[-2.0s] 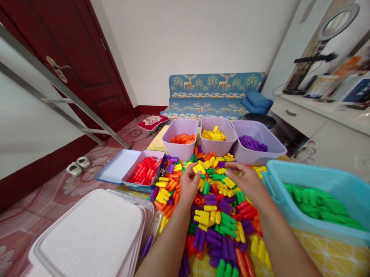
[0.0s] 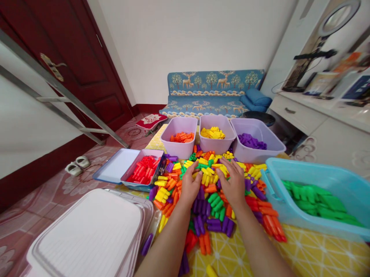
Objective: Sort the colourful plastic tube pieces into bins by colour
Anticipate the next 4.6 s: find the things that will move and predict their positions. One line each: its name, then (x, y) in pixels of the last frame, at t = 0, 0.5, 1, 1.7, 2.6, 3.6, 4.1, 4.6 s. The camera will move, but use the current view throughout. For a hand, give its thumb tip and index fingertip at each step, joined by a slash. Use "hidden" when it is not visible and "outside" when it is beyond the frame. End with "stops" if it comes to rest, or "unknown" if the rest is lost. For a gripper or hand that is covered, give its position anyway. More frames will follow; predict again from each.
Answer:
orange tube piece: (211, 189) (207, 179) (209, 173) (188, 146) hidden hidden hidden hidden
left hand: (202, 173)/(199, 163) (199, 171)/(201, 167) (209, 175)/(208, 172) (186, 149)/(185, 148) (188, 180)/(189, 166) (195, 181)/(188, 164) (193, 182)/(191, 174) (206, 180)/(205, 168)
right hand: (218, 170)/(219, 161) (210, 183)/(207, 178) (213, 174)/(213, 170) (217, 172)/(216, 168) (216, 172)/(214, 169) stops

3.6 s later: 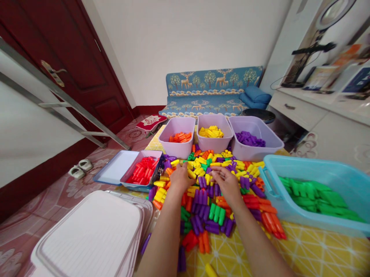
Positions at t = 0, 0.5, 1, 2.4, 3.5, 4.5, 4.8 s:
green tube piece: hidden hidden hidden (206, 166) (208, 167) (239, 159) (282, 160)
left hand: (194, 180)/(186, 164) (191, 182)/(189, 173) (204, 179)/(203, 168) (205, 174)/(207, 160) (206, 169)/(207, 163) (207, 178)/(204, 174) (208, 180)/(205, 174)
right hand: (213, 171)/(211, 169) (212, 172)/(211, 170) (212, 172)/(210, 169) (289, 161)/(280, 158) (211, 172)/(211, 166) (241, 161)/(243, 158) (289, 164)/(283, 161)

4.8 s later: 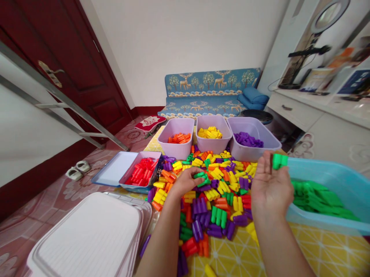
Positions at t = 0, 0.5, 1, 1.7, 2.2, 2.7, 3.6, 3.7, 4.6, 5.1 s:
green tube piece: (202, 178) (202, 179) (207, 174) (209, 179) (281, 165) hidden hidden hidden hidden hidden
yellow tube piece: hidden hidden hidden hidden hidden hidden (210, 182) (211, 181) (207, 175) (216, 189)
yellow tube piece: hidden hidden hidden hidden hidden hidden (199, 171) (199, 170) (197, 172) (189, 166)
left hand: (207, 181)/(205, 175) (206, 180)/(205, 174) (207, 176)/(208, 167) (209, 181)/(207, 179) (201, 173)/(198, 166) (192, 185)/(196, 175) (201, 181)/(205, 164) (202, 180)/(205, 163) (207, 173)/(205, 165) (194, 165)/(194, 161)
right hand: (287, 164)/(281, 161) (316, 179)/(302, 167) (209, 178)/(208, 169) (211, 183)/(212, 182) (266, 160)/(265, 160) (226, 193)/(218, 169) (208, 185)/(201, 166) (208, 184)/(201, 166) (204, 177)/(202, 169) (213, 188)/(210, 182)

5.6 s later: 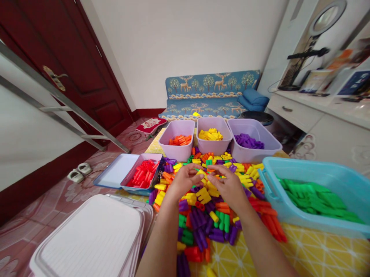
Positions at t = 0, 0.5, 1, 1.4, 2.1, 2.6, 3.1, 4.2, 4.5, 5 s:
yellow tube piece: (202, 175) (210, 176) (215, 175) (215, 187) hidden hidden hidden hidden hidden hidden
yellow tube piece: hidden hidden hidden (188, 170) (210, 183) (219, 124) hidden hidden hidden hidden
green tube piece: hidden hidden hidden hidden hidden hidden hidden (216, 182) (214, 176) (211, 175)
left hand: (206, 174)/(203, 170) (204, 178)/(201, 171) (204, 193)/(202, 185) (193, 171)/(190, 169) (205, 178)/(201, 176) (193, 199)/(195, 192) (199, 184)/(202, 170) (203, 188)/(207, 172) (205, 178)/(204, 164) (201, 173)/(197, 169)
right hand: (209, 175)/(208, 167) (210, 178)/(210, 168) (216, 175)/(214, 169) (219, 182)/(215, 177) (206, 186)/(203, 179) (225, 167)/(232, 149) (217, 172)/(216, 167) (217, 190)/(211, 173) (210, 182)/(207, 165) (208, 181)/(208, 170)

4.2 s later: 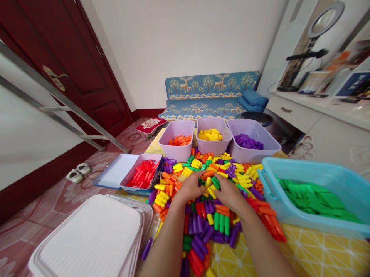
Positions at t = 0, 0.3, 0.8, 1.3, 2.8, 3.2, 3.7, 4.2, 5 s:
green tube piece: (216, 182) (214, 176) (211, 176) (215, 170) hidden hidden hidden hidden hidden
green tube piece: hidden (198, 173) (199, 173) (203, 168) hidden hidden hidden hidden hidden
green tube pieces: hidden hidden hidden hidden hidden hidden (202, 178) (204, 181) (295, 165)
left hand: (203, 188)/(207, 172) (205, 178)/(204, 165) (201, 173)/(197, 170) (207, 175)/(206, 163) (204, 164)/(199, 155) (202, 169)/(195, 165) (201, 185)/(203, 170) (200, 176)/(200, 174) (200, 179)/(201, 171)
right hand: (217, 190)/(211, 173) (210, 182)/(207, 165) (209, 181)/(208, 170) (217, 172)/(218, 166) (209, 182)/(207, 179) (210, 182)/(207, 179) (209, 183)/(207, 175) (207, 183)/(205, 177) (296, 163)/(289, 166)

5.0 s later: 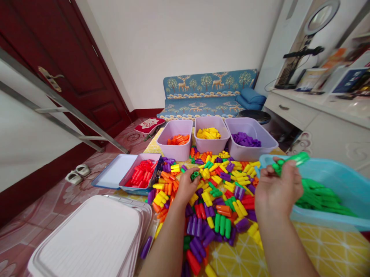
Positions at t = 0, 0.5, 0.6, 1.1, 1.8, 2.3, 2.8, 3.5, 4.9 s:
yellow tube piece: hidden (206, 174) (206, 173) (204, 175) (217, 177) hidden hidden hidden hidden
yellow tube piece: hidden hidden hidden hidden (192, 172) (206, 174) (213, 175) (225, 142) hidden
left hand: (198, 177)/(200, 170) (202, 175)/(200, 180) (203, 178)/(203, 173) (201, 182)/(207, 168) (194, 168)/(195, 167) (205, 177)/(202, 167) (196, 199)/(196, 186) (193, 172)/(193, 168) (200, 185)/(206, 175)
right hand: (292, 160)/(284, 163) (225, 167)/(224, 172) (216, 174)/(214, 176) (207, 181)/(207, 168) (219, 177)/(217, 168) (207, 177)/(206, 166) (214, 175)/(212, 169) (230, 164)/(234, 151) (251, 159)/(247, 158)

